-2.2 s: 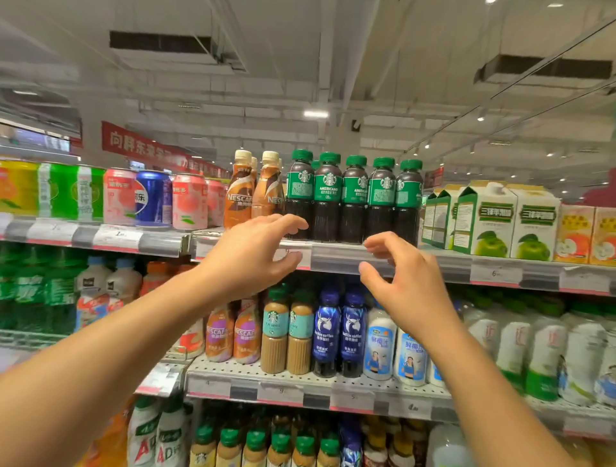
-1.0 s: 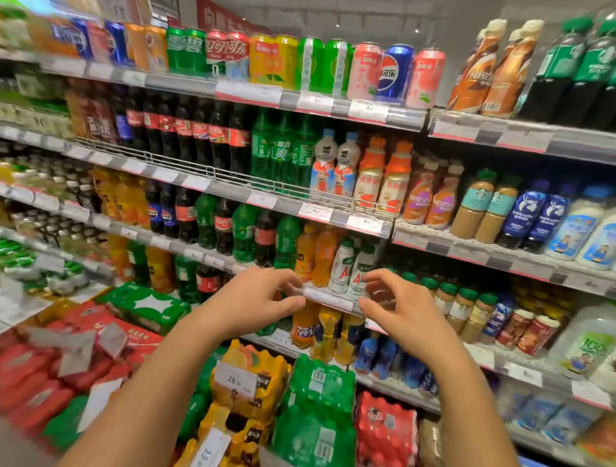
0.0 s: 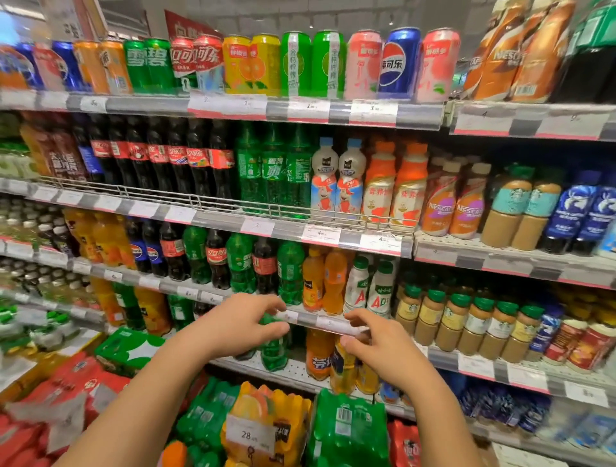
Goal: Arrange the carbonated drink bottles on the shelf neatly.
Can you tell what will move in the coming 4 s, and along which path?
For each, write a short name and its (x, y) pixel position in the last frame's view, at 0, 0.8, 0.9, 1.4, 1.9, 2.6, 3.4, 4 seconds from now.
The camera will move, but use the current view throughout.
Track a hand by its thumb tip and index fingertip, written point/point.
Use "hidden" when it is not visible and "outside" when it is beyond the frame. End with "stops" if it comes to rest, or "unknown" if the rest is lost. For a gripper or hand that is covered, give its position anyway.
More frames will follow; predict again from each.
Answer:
orange juice bottle with black label: (313, 279) (313, 279) (313, 279) (309, 282) (311, 284) (315, 293) (245, 335) (119, 350)
left hand: (289, 324)/(289, 305) (273, 252)/(273, 221) (273, 252)/(273, 220) (264, 258)/(271, 225) (269, 258)/(272, 224) (273, 259)/(273, 224) (178, 321)/(181, 308) outside/(16, 334)
right hand: (342, 337)/(342, 313) (321, 296)/(328, 276) (315, 290)/(322, 269) (299, 261)/(310, 263) (304, 263)/(313, 262) (323, 272)/(327, 268) (238, 310)/(244, 302) (82, 329)/(90, 317)

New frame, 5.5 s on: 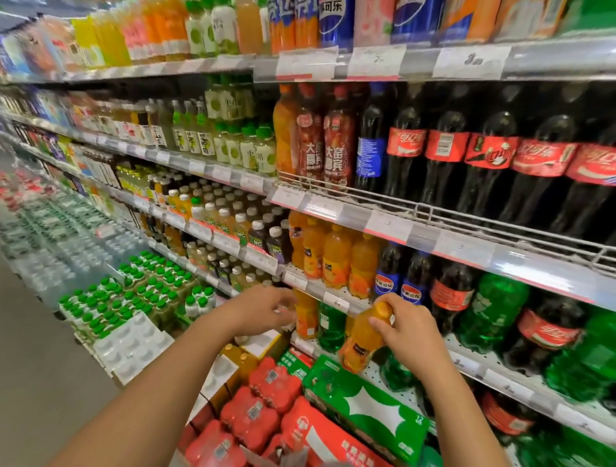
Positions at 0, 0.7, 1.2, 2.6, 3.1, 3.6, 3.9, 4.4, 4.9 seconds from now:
orange juice bottle with black label: (364, 339) (331, 295) (315, 283) (298, 247) (304, 252) (311, 242) stops
orange Fanta bottle: (298, 239) (297, 240) (303, 244) (237, 247) (240, 251) (264, 260) (294, 271) (340, 322) (406, 360)
left hand: (297, 312)/(298, 300) (293, 224)/(287, 208) (300, 226)/(298, 219) (220, 232)/(217, 215) (225, 235)/(224, 220) (253, 240)/(251, 224) (286, 253)/(282, 227) (345, 309)/(336, 278) (343, 267)/(348, 257)
right hand: (369, 316)/(375, 306) (332, 274)/(338, 264) (312, 260)/(319, 250) (284, 223)/(286, 231) (283, 221)/(298, 218) (256, 261)/(265, 249) (267, 279)/(297, 252) (313, 326)/(339, 309) (370, 356)/(403, 344)

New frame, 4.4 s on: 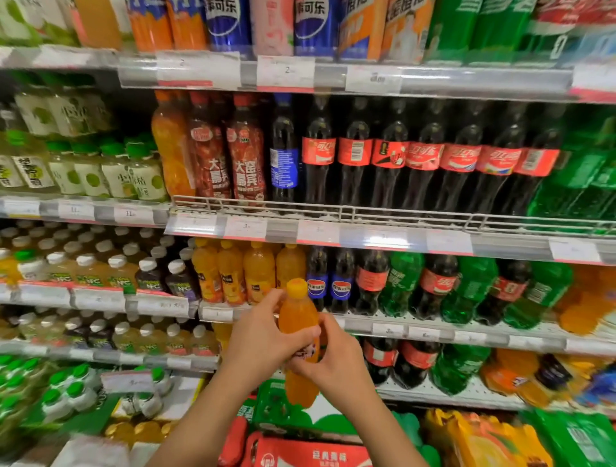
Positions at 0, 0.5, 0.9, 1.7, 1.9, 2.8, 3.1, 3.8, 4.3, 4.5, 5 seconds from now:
orange Fanta bottle: (299, 342) (364, 352) (403, 374) (424, 357) (454, 357) (609, 347) outside (584, 303) (576, 299) stops
left hand: (321, 329)/(297, 300) (287, 285)/(286, 273) (289, 252)/(287, 258) (287, 260)/(281, 264) (304, 271)/(290, 263) (599, 315)/(607, 279) (567, 289)/(585, 249) stops
right hand: (287, 360)/(305, 331) (348, 363)/(369, 338) (380, 381)/(406, 359) (403, 363)/(432, 342) (437, 362)/(462, 345) (608, 351)/outside outside (577, 308)/(603, 301) (575, 296)/(606, 299) (575, 294)/(604, 301) (586, 296)/outside

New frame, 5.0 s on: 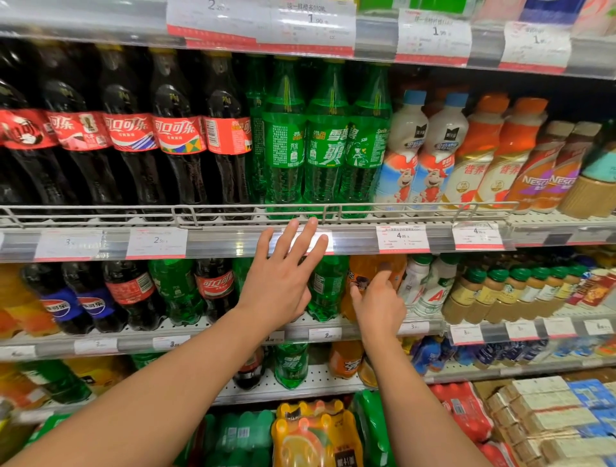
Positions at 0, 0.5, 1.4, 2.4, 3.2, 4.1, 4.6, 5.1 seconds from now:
left hand: (303, 284)/(318, 236) (305, 287)/(318, 236) (292, 308)/(302, 263) (120, 369)/(128, 349) (97, 352)/(110, 330) (161, 281)/(154, 269) (172, 263)/(164, 264) (160, 268)/(157, 273)
right hand: (356, 283)/(387, 276) (360, 286)/(381, 282) (309, 355)/(318, 349) (237, 286)/(252, 256) (239, 259)/(256, 276) (238, 265)/(251, 262) (243, 257)/(257, 273) (252, 255)/(268, 264)

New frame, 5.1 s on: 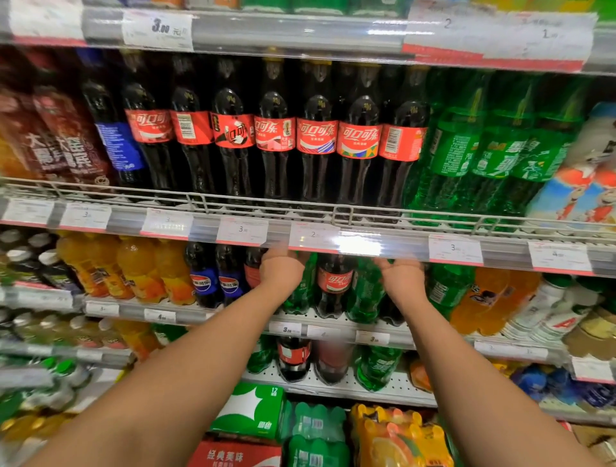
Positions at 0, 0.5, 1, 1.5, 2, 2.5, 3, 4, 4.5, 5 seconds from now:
small Coca-Cola bottle: (391, 306) (391, 306) (391, 306) (391, 306) (391, 306) (391, 306) (391, 306) (403, 290) (404, 295) (416, 307)
left hand: (293, 259)/(290, 264) (293, 258)/(287, 262) (299, 290)/(298, 270) (283, 334)/(283, 315) (237, 294)/(238, 267) (218, 277)/(220, 226) (202, 280)/(215, 233) (230, 273)/(222, 231) (282, 311)/(290, 288) (301, 268)/(288, 279)
right hand: (379, 256)/(389, 267) (377, 254)/(385, 270) (372, 283)/(387, 259) (360, 321)/(361, 303) (348, 356)/(346, 335) (322, 368)/(330, 344) (297, 390)/(312, 365) (407, 264)/(421, 282) (409, 262)/(428, 285) (424, 302)/(440, 301)

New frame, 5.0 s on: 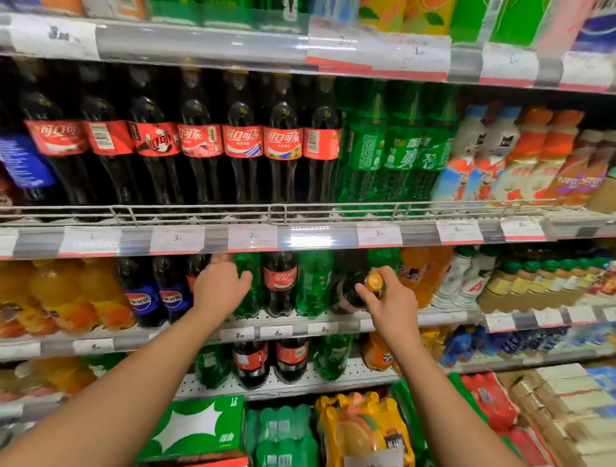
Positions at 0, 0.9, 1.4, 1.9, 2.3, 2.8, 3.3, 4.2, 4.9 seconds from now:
small Coca-Cola bottle: (354, 291) (327, 337) (267, 311) (236, 295) (235, 288) (234, 286) (236, 282) hidden hidden
small green Sprite bottle: (248, 284) (244, 291) (196, 306) (152, 341) (161, 342) (177, 345) (236, 342) (368, 303) (356, 285)
left hand: (245, 270)/(233, 283) (247, 274)/(236, 264) (172, 291)/(167, 284) (116, 320)/(116, 317) (130, 322)/(129, 321) (159, 314)/(152, 321) (236, 309)/(226, 313) (314, 273)/(313, 241) (300, 284)/(300, 243)
right hand: (359, 284)/(372, 282) (332, 316)/(342, 318) (283, 290)/(287, 285) (243, 271)/(256, 278) (238, 252)/(256, 267) (230, 250)/(244, 252) (232, 368)/(246, 319) (364, 308)/(401, 295) (341, 294)/(375, 274)

